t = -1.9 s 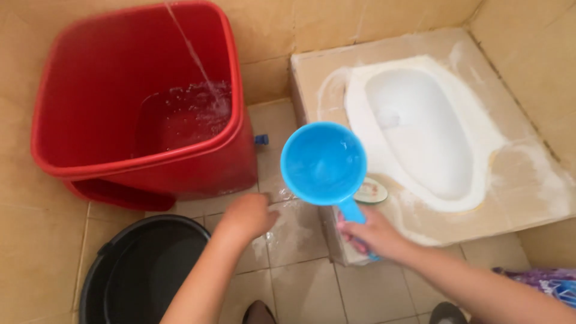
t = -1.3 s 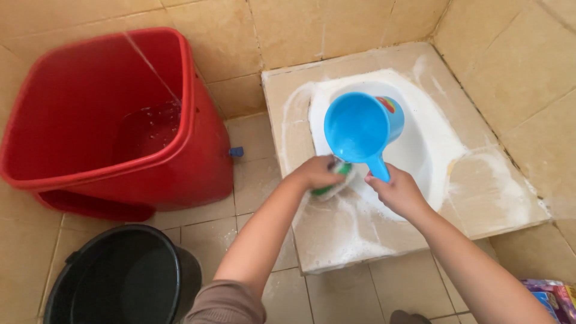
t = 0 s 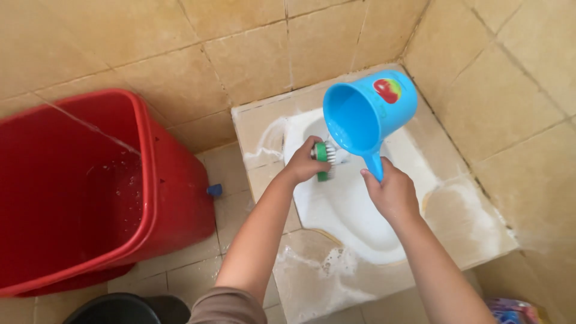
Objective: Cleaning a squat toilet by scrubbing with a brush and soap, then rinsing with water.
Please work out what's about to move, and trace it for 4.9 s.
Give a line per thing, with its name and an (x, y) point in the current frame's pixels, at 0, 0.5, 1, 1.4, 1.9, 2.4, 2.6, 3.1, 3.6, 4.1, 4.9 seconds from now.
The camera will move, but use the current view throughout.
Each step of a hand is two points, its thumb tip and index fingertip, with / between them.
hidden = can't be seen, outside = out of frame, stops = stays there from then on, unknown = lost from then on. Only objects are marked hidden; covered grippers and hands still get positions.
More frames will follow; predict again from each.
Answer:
blue plastic water dipper: (370, 112) (401, 91) (461, 193) (327, 245) (126, 297) (139, 317) outside (268, 274) (336, 195) (338, 239) (340, 108)
green and white scrub brush: (325, 158) (347, 144) (375, 201) (273, 292) outside outside outside (249, 301) (297, 218) (296, 257) outside
left hand: (330, 165)/(324, 144) (361, 159)/(339, 131) (386, 218)/(364, 185) (265, 298)/(245, 291) outside outside outside (255, 312)/(235, 293) (302, 221)/(286, 199) (299, 264)/(286, 240) outside
right hand: (365, 172)/(373, 166) (396, 174)/(409, 152) (444, 267)/(450, 249) (336, 311)/(338, 318) (154, 313)/(164, 310) outside/(166, 323) outside outside (341, 248)/(351, 251) (342, 292)/(349, 295) (331, 138)/(334, 139)

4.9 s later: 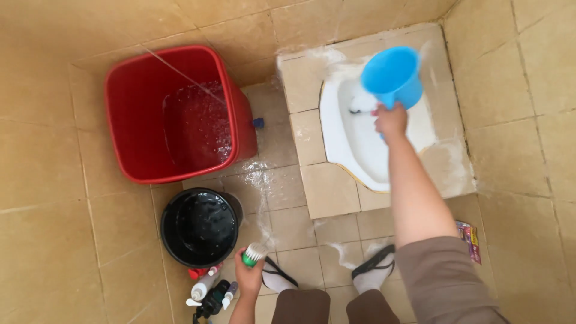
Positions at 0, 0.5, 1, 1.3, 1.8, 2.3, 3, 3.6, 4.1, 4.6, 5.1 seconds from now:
blue plastic water dipper: (393, 78) (454, 204) (373, 220) (340, 182) (416, 198) (474, 91) (423, 171) (213, 212) (223, 207) (216, 225) (357, 224)
green and white scrub brush: (253, 256) (230, 276) (223, 268) (231, 263) (246, 249) (249, 251) (253, 261) (217, 269) (203, 282) (207, 279) (220, 261)
left hand: (262, 258)/(247, 247) (237, 279)/(223, 266) (231, 272)/(218, 256) (239, 267)/(225, 252) (254, 254)/(240, 239) (257, 256)/(243, 240) (259, 268)/(245, 253) (225, 272)/(210, 265) (211, 285)/(196, 278) (215, 284)/(201, 273) (228, 268)/(214, 252)
right hand: (379, 107)/(382, 107) (440, 230)/(437, 233) (370, 250)/(370, 254) (339, 211)/(339, 211) (390, 217)/(401, 215) (441, 136)/(449, 133) (397, 215)/(407, 201) (239, 229)/(240, 226) (236, 222)/(239, 216) (238, 244)/(238, 247) (354, 258)/(352, 262)

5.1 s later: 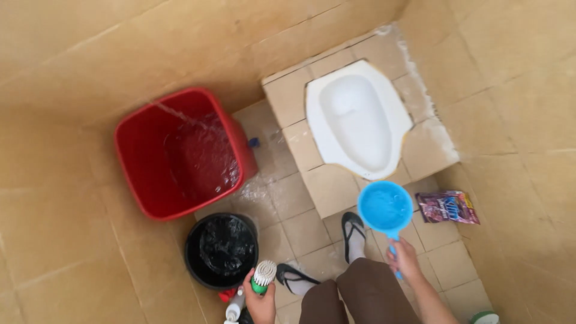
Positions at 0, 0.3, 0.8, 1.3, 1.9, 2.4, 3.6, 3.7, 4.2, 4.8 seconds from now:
blue plastic water dipper: (385, 208) (450, 194) (452, 158) (463, 173) (448, 150) (438, 100) (389, 66) (381, 79) (281, 180) (231, 228)
green and white scrub brush: (263, 276) (281, 262) (298, 242) (301, 227) (290, 233) (293, 236) (300, 222) (299, 224) (237, 267) outside
left hand: (272, 281)/(254, 268) (279, 268)/(261, 255) (291, 255)/(274, 241) (296, 244)/(279, 231) (288, 251)/(270, 240) (292, 255)/(274, 245) (305, 249)/(287, 238) (306, 251)/(288, 239) (282, 268)/(262, 261) (248, 311)/(232, 310)
right hand: (391, 241)/(390, 245) (437, 212)/(434, 218) (438, 173)/(438, 176) (453, 192)/(452, 194) (432, 151)/(430, 151) (428, 123)/(428, 124) (386, 116)/(391, 104) (386, 130)/(389, 117) (307, 221)/(305, 209) (253, 229)/(254, 226)

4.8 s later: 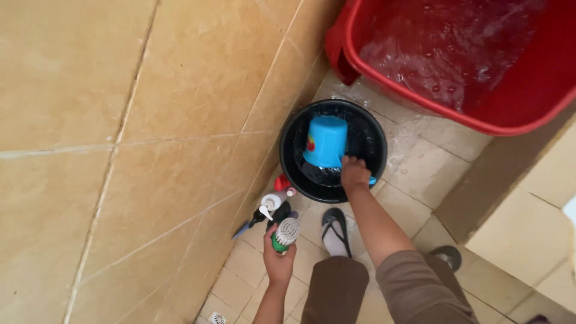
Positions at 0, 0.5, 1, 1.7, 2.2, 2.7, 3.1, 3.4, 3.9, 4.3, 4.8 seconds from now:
blue plastic water dipper: (326, 142) (325, 143) (320, 145) (396, 206) outside outside outside outside outside outside outside
green and white scrub brush: (285, 235) (287, 224) (286, 219) (409, 264) outside outside outside outside stops
left hand: (294, 243)/(278, 226) (300, 244)/(286, 226) (301, 237)/(287, 220) (375, 250)/(358, 224) outside/(568, 224) (567, 248)/outside (531, 246)/(548, 237) outside outside outside outside
right hand: (346, 167)/(348, 164) (333, 170)/(338, 157) (332, 163)/(335, 156) (396, 245)/(398, 239) outside outside outside outside outside outside outside

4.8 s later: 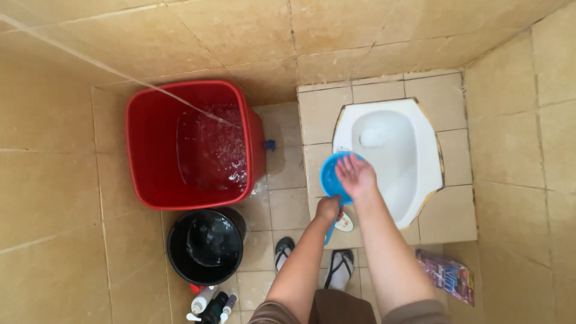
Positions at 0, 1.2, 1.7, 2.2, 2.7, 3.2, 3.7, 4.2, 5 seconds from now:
blue plastic water dipper: (338, 177) (342, 177) (355, 171) (354, 171) (369, 179) (389, 179) (385, 188) (391, 193) (397, 202)
left hand: (338, 195)/(342, 205) (338, 192)/(341, 202) (339, 186)/(346, 199) (340, 183)/(348, 196) (359, 190)/(366, 205) (368, 192)/(371, 208) (365, 199)/(369, 214) (371, 202)/(373, 218) (381, 210)/(382, 227)
right hand: (355, 158)/(349, 151) (382, 140)/(377, 129) (364, 171)/(359, 166) (457, 122)/(457, 103) (417, 162)/(422, 153) (394, 183)/(391, 175) (500, 179)/(509, 163) (406, 185)/(406, 177) (460, 206)/(467, 205)

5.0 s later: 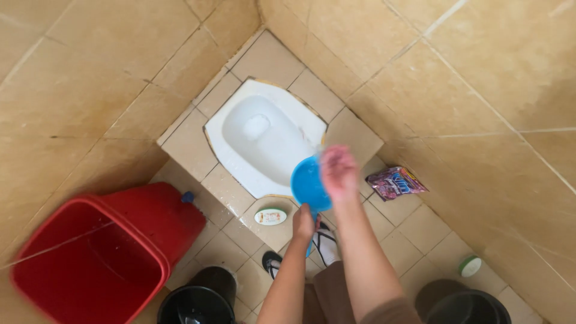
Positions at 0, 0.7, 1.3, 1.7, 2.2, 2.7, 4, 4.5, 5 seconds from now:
blue plastic water dipper: (312, 186) (331, 178) (346, 177) (336, 179) (327, 182) (335, 162) (373, 155) (280, 111) (273, 229)
left hand: (305, 203)/(318, 215) (320, 194)/(333, 208) (328, 193)/(336, 201) (323, 195)/(336, 206) (323, 193)/(340, 206) (332, 184)/(344, 191) unknown
right hand: (349, 156)/(351, 153) (378, 157)/(379, 150) (348, 175)/(342, 170) (383, 147)/(380, 132) (349, 143)/(344, 137) (341, 211)/(337, 210) (349, 169)/(355, 166) (298, 165)/(298, 151) (300, 271)/(297, 266)

